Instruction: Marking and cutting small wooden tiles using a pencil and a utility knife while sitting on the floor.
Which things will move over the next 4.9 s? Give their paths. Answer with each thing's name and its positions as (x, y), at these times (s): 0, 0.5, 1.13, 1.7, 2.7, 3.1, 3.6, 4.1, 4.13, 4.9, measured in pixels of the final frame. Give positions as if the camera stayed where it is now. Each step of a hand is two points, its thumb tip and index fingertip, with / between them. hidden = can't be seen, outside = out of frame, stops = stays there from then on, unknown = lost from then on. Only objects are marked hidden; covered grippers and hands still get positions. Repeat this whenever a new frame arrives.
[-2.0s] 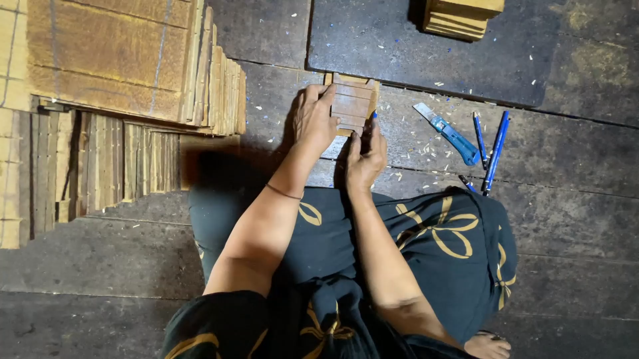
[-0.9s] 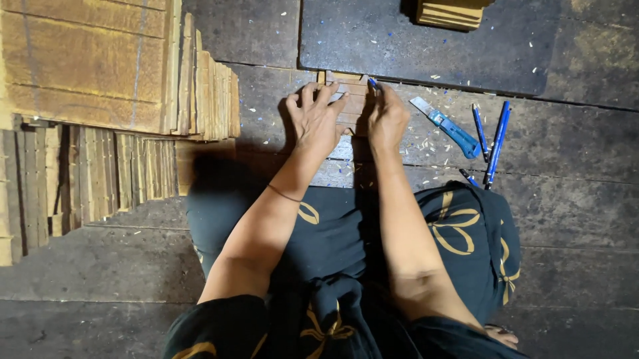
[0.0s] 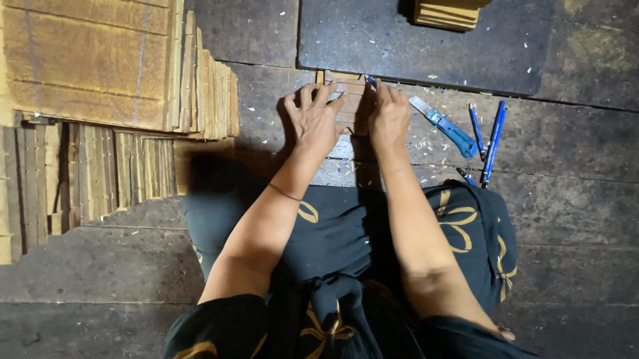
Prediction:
short blue pencil: (371, 83) (369, 93) (373, 85) hidden hidden hidden hidden hidden hidden (377, 129)
left hand: (340, 130)/(344, 100) (342, 129)/(345, 98) (341, 129)/(344, 99) (341, 128)/(344, 96) (334, 84)/outside (341, 90)/outside (331, 83)/outside (335, 84)/outside (336, 84)/outside (329, 119)/(336, 103)
right hand: (382, 98)/(376, 85) (379, 103)/(373, 95) (384, 100)/(375, 89) (372, 167)/(361, 155) (318, 106)/(318, 105) (318, 116)/(320, 94) (320, 111)/(320, 98) (322, 150)/(325, 127) (326, 156)/(326, 132) (384, 138)/(381, 128)

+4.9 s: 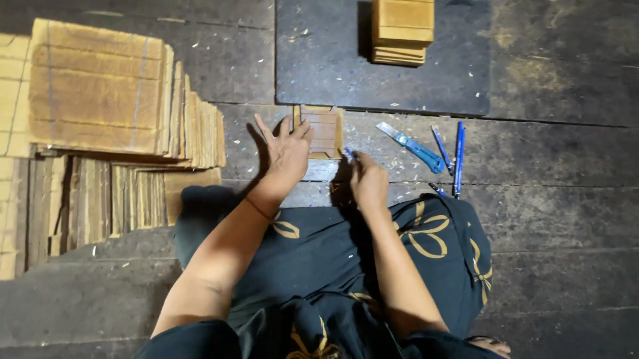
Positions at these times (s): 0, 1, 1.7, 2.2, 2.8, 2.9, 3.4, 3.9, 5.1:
short blue pencil: (349, 156) hidden hidden (314, 165) (319, 168) (316, 166) (324, 160) (313, 162) (355, 130)
left hand: (307, 150)/(312, 136) (300, 155)/(308, 132) (304, 153)/(308, 138) (303, 153)/(312, 138) (301, 150)/(311, 138) (303, 148)/(312, 135) (303, 152)/(312, 137) (302, 146)/(312, 137) (293, 143)/(297, 122)
right hand: (357, 163)/(353, 155) (319, 109)/(317, 111) (334, 121)/(331, 117) (321, 177)/(318, 163) (326, 181)/(322, 169) (324, 178)/(319, 167) (326, 175)/(328, 173) (317, 171)/(315, 165) (312, 159)/(348, 131)

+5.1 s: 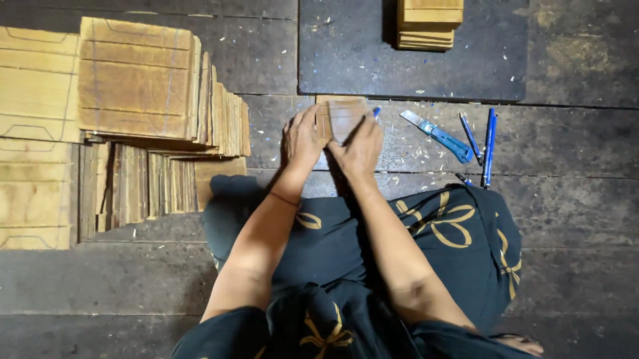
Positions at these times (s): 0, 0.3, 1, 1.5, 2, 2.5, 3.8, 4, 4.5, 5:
short blue pencil: (376, 113) (417, 144) (416, 139) (417, 136) (413, 141) (414, 144) (411, 147) (415, 146) (395, 135) (380, 130)
brown notched template: (346, 119) (389, 142) (393, 137) (392, 135) (390, 137) (390, 141) (388, 153) (389, 149) stops
tan grooved wooden tile: (337, 120) (340, 120) (207, 224) (216, 186) (213, 179) (214, 185) stops
yellow grooved wooden tile: (433, 5) (433, 5) (433, 5) (433, 5) (433, 5) (433, 5) (359, 115) (338, 132) (338, 125) (338, 125)
left hand: (314, 127)/(318, 106) (372, 145)/(332, 102) (247, 259)/(182, 230) (241, 206)/(222, 192) (219, 184)/(221, 171) (215, 199)/(205, 189) (360, 149)/(369, 87) (340, 165)/(343, 110) (209, 244)/(173, 240) (166, 250)/(97, 276)
right hand: (333, 143)/(370, 114) (372, 165)/(414, 145) (373, 167)/(410, 147) (373, 164)/(408, 146) (367, 165)/(402, 149) (372, 162)/(411, 147) (376, 162)/(417, 145) (373, 166)/(413, 149) (377, 160)/(417, 157) (261, 125)/(264, 130)

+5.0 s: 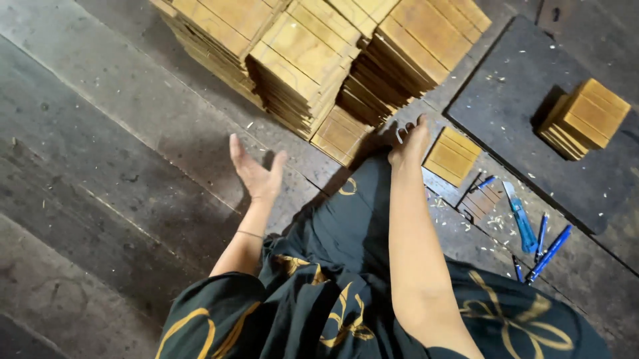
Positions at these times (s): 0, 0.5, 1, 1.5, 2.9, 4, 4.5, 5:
tan grooved wooden tile: (341, 136) (341, 136) (341, 136) (341, 136) (342, 134) (286, 167) (274, 143) (272, 144)
short stack of wooden tiles: (341, 138) (341, 138) (341, 138) (341, 138) (342, 136) (287, 169) (274, 145) (273, 145)
left hand: (287, 154)/(235, 136) (245, 119)/(218, 114) (267, 127)/(242, 107) (268, 127)/(241, 108) (332, 150)/(306, 137) (264, 179)/(247, 166) (255, 157)/(233, 144) (268, 154)/(238, 152)
right hand: (424, 116)/(414, 121) (409, 105)/(399, 104) (403, 96)/(401, 95) (392, 115)/(396, 113) (357, 136)/(381, 127) (308, 173)/(313, 166) (313, 168)/(315, 158) (319, 166)/(323, 157)

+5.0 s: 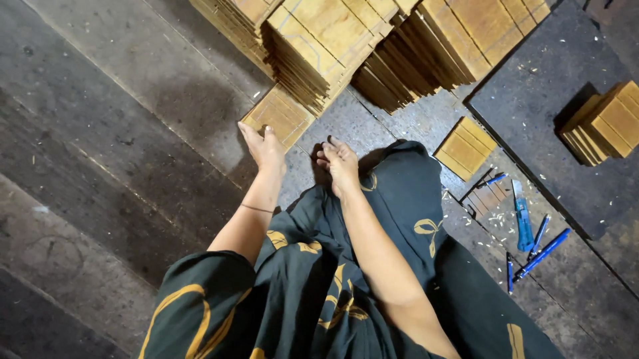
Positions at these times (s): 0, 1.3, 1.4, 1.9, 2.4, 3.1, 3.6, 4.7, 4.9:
short blue pencil: (493, 179) (493, 179) (493, 179) (493, 179) (493, 179) (493, 179) (493, 179) (505, 194) (503, 207)
tan grooved wooden tile: (278, 119) (347, 130) (350, 127) (354, 117) stops
short stack of wooden tiles: (278, 121) (346, 132) (349, 128) (354, 119) stops
left hand: (273, 129)/(240, 124) (325, 136)/(323, 117) (321, 136)/(321, 117) (346, 145)/(315, 122) (352, 138)/(316, 122) (396, 170)/(396, 144) (449, 199)/(458, 182) (457, 171)/(483, 149) (456, 167)/(483, 141)
right hand: (325, 148)/(330, 138) (364, 138)/(383, 139) (356, 142)/(376, 140) (363, 137)/(378, 128) (366, 130)/(380, 123) (446, 142)/(454, 132) (468, 218)/(479, 218) (502, 200)/(522, 195) (495, 207)/(510, 210)

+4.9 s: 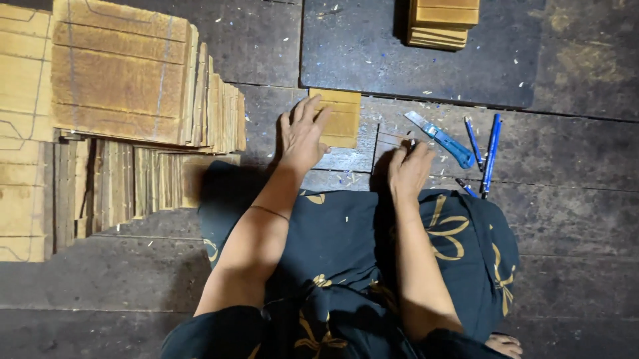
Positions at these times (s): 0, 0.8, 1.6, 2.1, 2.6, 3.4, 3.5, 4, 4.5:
short blue pencil: (411, 144) (346, 110) (349, 144) (365, 132) (369, 125) (366, 114) (365, 112) (363, 106) (350, 163)
brown notched template: (393, 150) (327, 112) (331, 116) stops
left hand: (328, 151)/(329, 112) (305, 111)/(304, 97) (317, 122)/(315, 103) (330, 140)/(328, 106) stops
right hand: (399, 153)/(414, 146) (308, 129)/(348, 107) (339, 143)/(347, 134) (359, 142)/(362, 123) (364, 135)/(374, 115) (360, 125)/(358, 119) (355, 155)/(355, 150) (364, 112)/(362, 105) (356, 170)/(354, 172)

